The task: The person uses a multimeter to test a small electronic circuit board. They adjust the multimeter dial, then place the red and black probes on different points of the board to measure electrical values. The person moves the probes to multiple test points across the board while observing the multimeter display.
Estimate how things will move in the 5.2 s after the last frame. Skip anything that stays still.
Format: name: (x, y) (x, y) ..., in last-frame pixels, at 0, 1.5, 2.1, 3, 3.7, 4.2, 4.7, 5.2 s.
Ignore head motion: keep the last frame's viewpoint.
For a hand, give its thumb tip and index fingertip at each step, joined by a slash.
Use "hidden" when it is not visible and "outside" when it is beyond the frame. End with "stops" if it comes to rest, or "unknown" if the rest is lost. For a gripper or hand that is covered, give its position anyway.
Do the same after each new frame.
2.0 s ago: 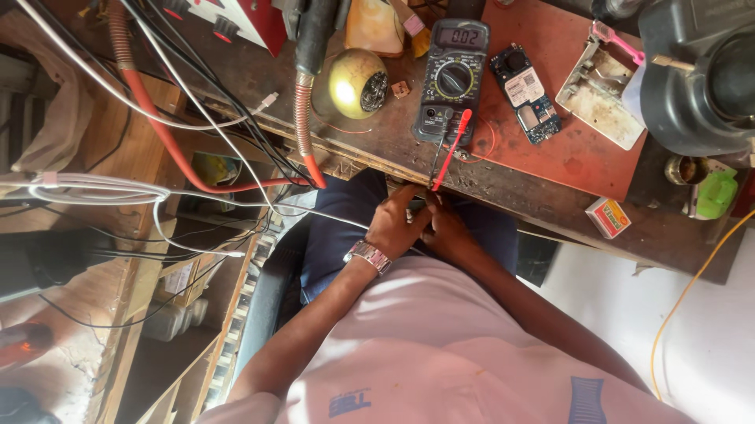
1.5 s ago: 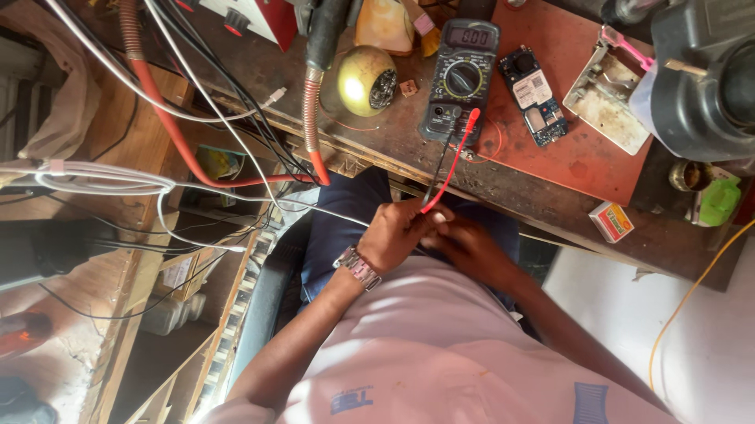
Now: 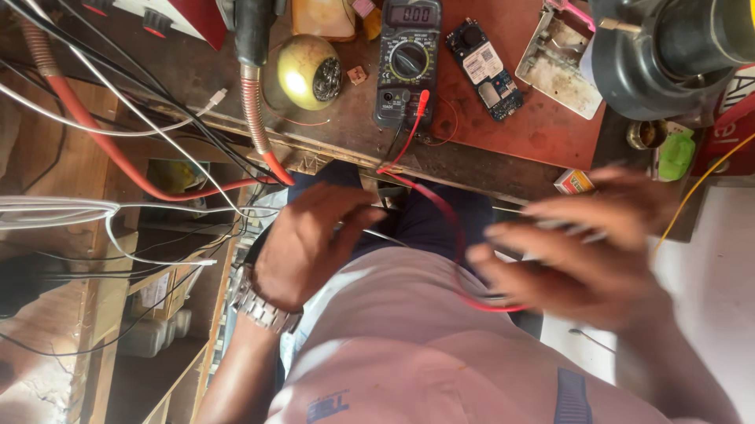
red multimeter probe: hidden (426, 171) (429, 185) (391, 152) (382, 128) stops
black multimeter probe: hidden (423, 155) (424, 177) (371, 150) (371, 117) (366, 120) stops
black digital multimeter: (408, 61) (408, 61) (408, 61) (408, 61) (417, 60) (419, 62) stops
left hand: (376, 217)/(369, 198) (421, 180)/(422, 170) (427, 192)/(424, 187) (394, 161)/(393, 153) (414, 115)/(385, 109) (415, 118)/(391, 105) stops
right hand: (484, 274)/(488, 261) (450, 204)/(490, 130) (457, 154)/(453, 142) (461, 119)/(469, 105) (426, 67)/(426, 44) (427, 72)/(425, 51) (446, 61)/(432, 64) (446, 61)/(439, 73)

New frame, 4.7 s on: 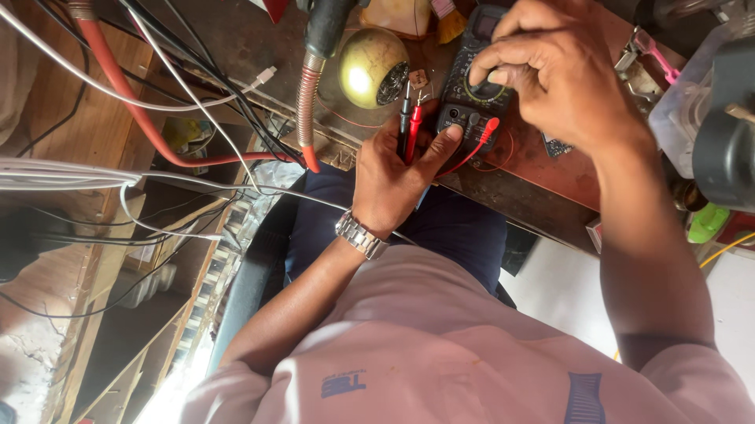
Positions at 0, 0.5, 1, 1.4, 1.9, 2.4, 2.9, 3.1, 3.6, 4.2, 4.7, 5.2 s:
red multimeter probe: (413, 133) (414, 134) (413, 133) (407, 135) (458, 197) (544, 210) (584, 171) (580, 169) (586, 174) (534, 233) (531, 219) (457, 191)
black multimeter probe: (403, 124) (405, 125) (402, 124) (399, 126) (442, 192) (501, 192) (498, 193) (492, 190) (500, 194) (498, 240) (497, 236) hidden
small circuit board with white label: (554, 139) (554, 139) (554, 139) (554, 139) (554, 139) (554, 139) (554, 139) (554, 139) (554, 139) (554, 139) (554, 139) (536, 100)
left hand: (457, 133)/(431, 109) (459, 133)/(433, 113) (456, 133)/(432, 113) (457, 141)/(422, 120) (449, 215)/(456, 195) (503, 215)/(497, 184) (479, 190)/(503, 183) (465, 195)/(502, 172) (501, 215)/(517, 182) (487, 230)/(502, 219) (492, 229)/(511, 220) (481, 197)/(464, 175)
right hand: (502, 76)/(486, 77) (498, 74)/(489, 86) (492, 75)/(480, 83) (517, 43)/(492, 37) (495, 200)/(502, 196) (518, 226)/(543, 214) (569, 159)/(581, 156) (563, 156)/(575, 160) (566, 169)/(585, 156) (504, 232)/(524, 201) (508, 236)/(526, 209) (528, 142)/(561, 124)

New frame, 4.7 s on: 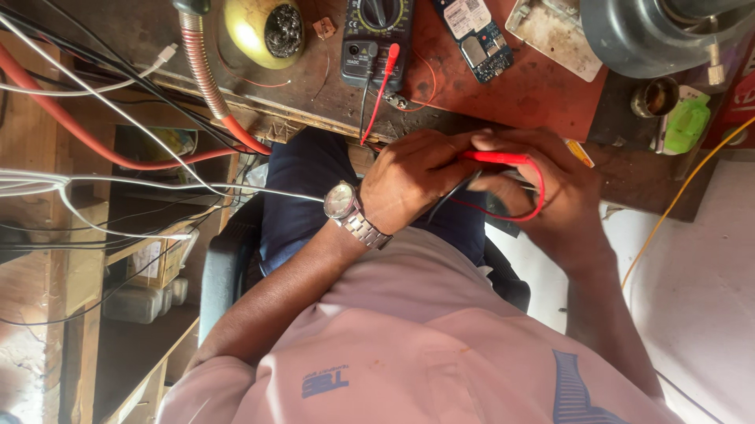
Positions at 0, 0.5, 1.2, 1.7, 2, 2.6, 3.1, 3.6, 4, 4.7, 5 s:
red multimeter probe: (493, 157) (404, 138) (417, 119) (435, 102) (441, 100) stops
black multimeter probe: (465, 183) hidden hidden (544, 93) (554, 90) (537, 95) (543, 96) (529, 109) (531, 110) (531, 110) (556, 82)
small circuit board with white label: (471, 25) (470, 23) (469, 53) stops
left hand: (459, 177)/(474, 162) (430, 139)/(407, 120) (434, 118)/(431, 97) (455, 106)/(451, 81) stops
right hand: (471, 178)/(481, 145) (484, 77)/(514, 49) (550, 118)/(568, 95) (529, 96)/(529, 78) (514, 85)/(522, 82) (495, 88)/(505, 84) (496, 87)/(504, 77) (489, 93)/(496, 83) (489, 94)/(497, 84) (489, 95)/(497, 85) (526, 74)/(537, 58)

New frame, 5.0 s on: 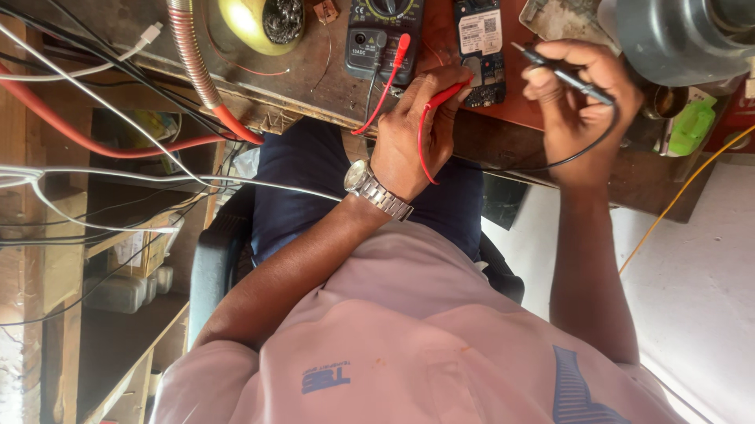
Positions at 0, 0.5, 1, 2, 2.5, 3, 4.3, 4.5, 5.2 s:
black multimeter probe: (565, 75) (578, 74) (576, 66) stops
right hand: (535, 66)/(547, 48) (541, 64)/(547, 70) (533, 55)/(540, 59) (534, 55)/(539, 62) (531, 52)/(538, 55) stops

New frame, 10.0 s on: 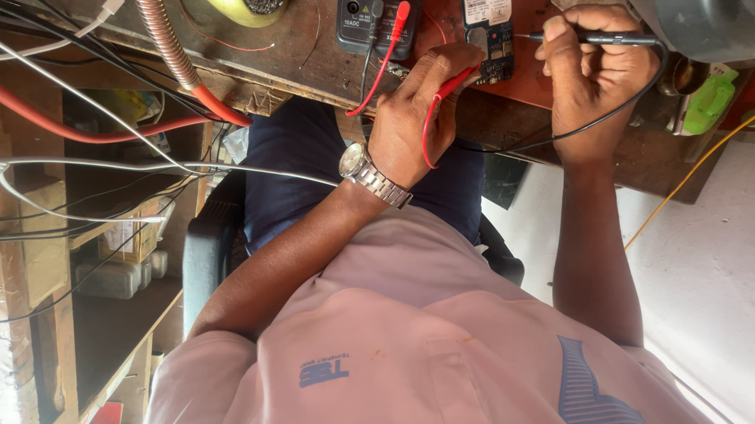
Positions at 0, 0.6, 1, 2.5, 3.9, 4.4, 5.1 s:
red multimeter probe: (455, 81) (456, 82) (456, 82) (455, 78) (469, 25) (455, 52) (457, 54)
left hand: (458, 85)/(469, 54) (456, 88)/(458, 53) (461, 84)/(472, 52) (459, 83)/(469, 52) (489, 36)/(481, 19) (450, 67)/(442, 19) (453, 66)/(450, 25)

